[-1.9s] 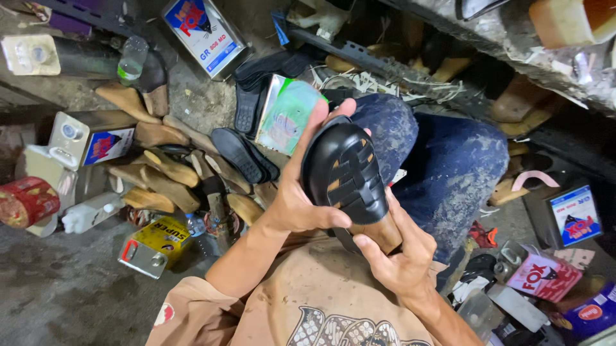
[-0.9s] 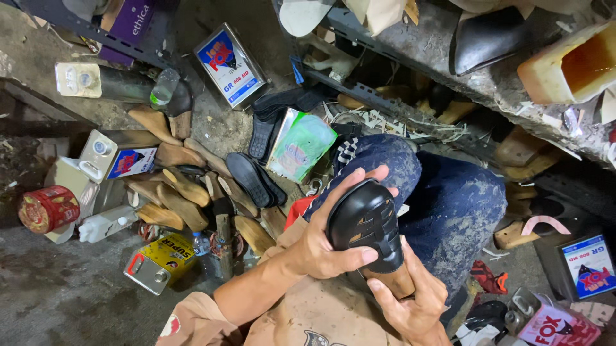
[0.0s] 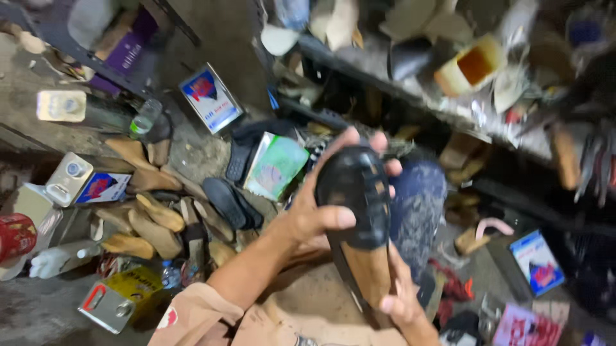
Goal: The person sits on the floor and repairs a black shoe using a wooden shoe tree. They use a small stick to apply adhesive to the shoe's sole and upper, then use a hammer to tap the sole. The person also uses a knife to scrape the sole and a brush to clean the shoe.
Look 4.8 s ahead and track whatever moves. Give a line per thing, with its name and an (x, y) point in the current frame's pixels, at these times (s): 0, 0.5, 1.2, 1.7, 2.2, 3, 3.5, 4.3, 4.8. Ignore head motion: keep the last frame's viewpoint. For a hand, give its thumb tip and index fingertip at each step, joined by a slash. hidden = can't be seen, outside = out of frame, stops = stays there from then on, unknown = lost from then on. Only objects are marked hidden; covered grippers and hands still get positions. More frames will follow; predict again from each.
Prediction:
black shoe upper on wooden last: (361, 221) (382, 212) (381, 263) (384, 283) (359, 213) (339, 181) (339, 174) (340, 163) (341, 160)
black rubber sole: (342, 255) (353, 234) (365, 245) (376, 254) (362, 198) (354, 177) (362, 172) (358, 180) (359, 180)
left hand: (353, 225)/(354, 139) (374, 211)/(378, 147) (361, 295)/(408, 226) (346, 317)/(392, 249) (326, 216)/(415, 208) (364, 181)/(408, 184) (376, 174)/(410, 173) (386, 187)/(410, 176) (388, 187)/(413, 176)
right hand: (385, 305)/(379, 235) (402, 299)/(389, 238) (433, 278)/(426, 207) (421, 307)/(402, 248) (476, 228)/(488, 183) (510, 112)/(508, 112) (494, 101)/(486, 101) (415, 197)/(408, 202) (416, 196)/(410, 202)

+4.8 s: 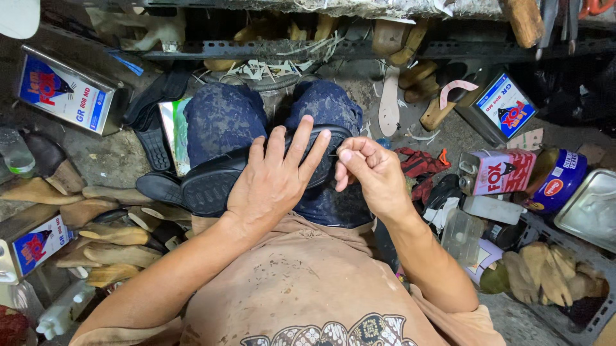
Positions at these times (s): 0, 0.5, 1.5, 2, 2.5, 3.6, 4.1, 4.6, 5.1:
black shoe upper on wooden last: (226, 161) (225, 161) hidden hidden hidden hidden hidden (238, 169) (325, 187)
black rubber sole: (264, 173) (264, 173) (268, 176) (271, 173) (275, 173) (275, 176) (274, 176) (202, 207) (331, 220)
wooden-handled hammer: (524, 19) (524, 19) (524, 19) (541, 37) (398, 194) (400, 194) (397, 194) outside (482, 33)
left hand: (304, 162)/(329, 135) (307, 164)/(330, 137) (300, 166)/(330, 141) (295, 163)/(331, 137) (306, 161)/(335, 137) (304, 163)/(335, 140) (305, 164)/(333, 141) (245, 191)/(227, 149) (282, 164)/(313, 161)
right hand: (343, 156)/(340, 161) (340, 159)/(335, 158) (498, 49)/(501, 33) (506, 56)/(560, 17) (381, 206)/(392, 179) (383, 204)/(365, 227) (385, 206)/(367, 213) (482, 10)/outside (293, 225)/(336, 181)

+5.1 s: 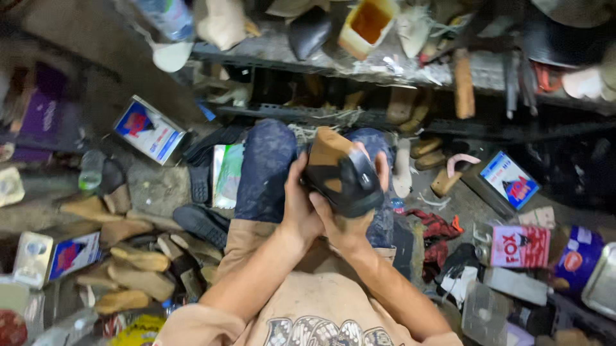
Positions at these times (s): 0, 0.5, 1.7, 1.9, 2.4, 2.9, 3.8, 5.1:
black shoe upper on wooden last: (342, 173) (308, 164) (271, 193) (270, 199) (320, 192) (313, 179) (324, 178) (329, 175)
black rubber sole: (345, 200) (328, 168) (273, 210) (274, 215) (317, 213) (317, 209) (316, 203) (326, 194)
thin wooden stick: hidden hidden hidden hidden hidden hidden (340, 332) (376, 235)
left hand: (312, 154)/(334, 158) (294, 179)/(266, 130) (267, 235)/(248, 192) (253, 239)/(237, 197) (280, 213)/(279, 162) (323, 223)/(298, 166) (366, 228)/(334, 166) (391, 216)/(374, 156)
right hand: (316, 199)/(350, 165) (302, 204)/(323, 133) (276, 250)/(276, 183) (313, 216)/(300, 165) (353, 232)/(351, 165) (332, 224)/(342, 187) outside/(368, 345) (373, 243)/(369, 232)

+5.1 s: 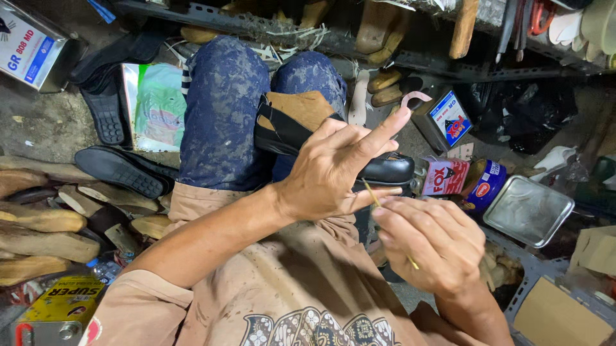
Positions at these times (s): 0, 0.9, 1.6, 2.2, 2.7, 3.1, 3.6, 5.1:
black shoe upper on wooden last: (327, 139) (329, 143) (324, 148) (308, 154) (291, 155) (263, 150) (257, 147) (338, 149)
black rubber sole: (322, 165) (325, 182) (324, 195) (313, 204) (295, 203) (267, 193) (260, 187) (341, 184)
thin wooden stick: (390, 223) (414, 239) (373, 252) (352, 250) (347, 237) (311, 154) (288, 145) (404, 158)
left hand: (404, 196)/(399, 122) (375, 197)/(351, 122) (335, 211)/(308, 136) (302, 217)/(265, 147) (269, 218)/(217, 153) (231, 210)/(160, 142) (246, 206)/(160, 136) (361, 197)/(350, 117)
right hand: (388, 235)/(378, 217) (420, 255)/(403, 232) (376, 271)/(363, 247) (362, 266)/(342, 249) (358, 247)/(334, 235) (281, 206)/(296, 156) (264, 191)/(271, 148) (372, 192)/(387, 163)

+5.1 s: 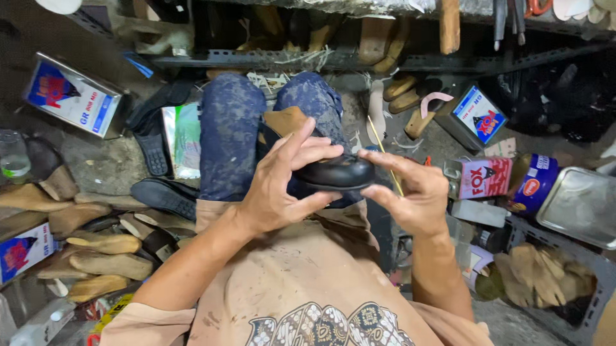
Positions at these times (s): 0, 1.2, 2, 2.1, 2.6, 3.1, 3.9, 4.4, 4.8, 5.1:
black shoe upper on wooden last: (316, 154) (317, 145) (267, 163) hidden hidden hidden (277, 172) (280, 187) hidden hidden
black rubber sole: (322, 185) (309, 158) (291, 166) (292, 161) (296, 156) (280, 143) (296, 189) (299, 201) (189, 213) (207, 189)
thin wooden stick: (385, 156) (398, 198) outside hidden hidden hidden hidden hidden hidden hidden
metal pincers: (508, 21) (508, 21) (508, 21) (508, 21) (508, 21) outside (352, 226) (353, 232) (455, 129) (495, 19)
left hand: (341, 195)/(314, 123) (382, 172)/(340, 108) (288, 136)/(282, 118) (295, 135)/(288, 124) (301, 143)/(287, 119) (286, 129)/(263, 99) (298, 208)/(283, 149) (297, 229)/(295, 168) (179, 203)/(186, 183) (193, 190)/(199, 165)
right hand: (358, 192)/(369, 162) (390, 198)/(384, 190) outside outside outside outside (370, 247)/(366, 244) (375, 262)/(376, 259) (457, 162)/(459, 154) (493, 54)/(506, 48)

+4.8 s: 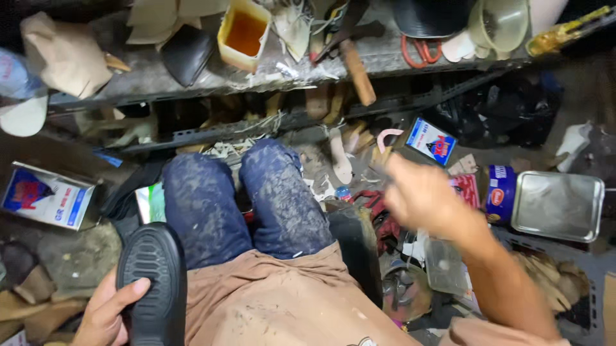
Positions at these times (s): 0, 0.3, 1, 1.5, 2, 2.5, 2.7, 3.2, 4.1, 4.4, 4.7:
black shoe upper on wooden last: hidden hidden hidden (253, 222) (273, 203) (273, 203) (273, 203) (256, 218) (237, 271) (221, 283) (215, 282)
black rubber sole: (154, 293) (169, 267) (191, 252) (280, 202) (127, 286) outside outside outside stops
metal pincers: (387, 168) (399, 74) (396, 25) (407, 61) (407, 61) (407, 61) (407, 61) (407, 61) (407, 61) hidden hidden
left hand: (146, 285)/(154, 263) (158, 269)/(164, 243) (180, 230)/(175, 210) (249, 214)/(207, 190) (144, 288)/(131, 287) outside outside (125, 315)/(108, 315) (245, 320)/(230, 278) (232, 328)/(211, 297) outside/(180, 324)
right hand: (396, 196)/(396, 188) (407, 100)/(416, 94) (382, 59)/(396, 42) (302, 254)/(296, 217) (365, 171)/(371, 176) (271, 244)/(264, 222) (226, 245)/(202, 215) (245, 263)/(252, 200) (247, 288)/(239, 252) (250, 284)/(233, 245) (255, 290)/(236, 230)

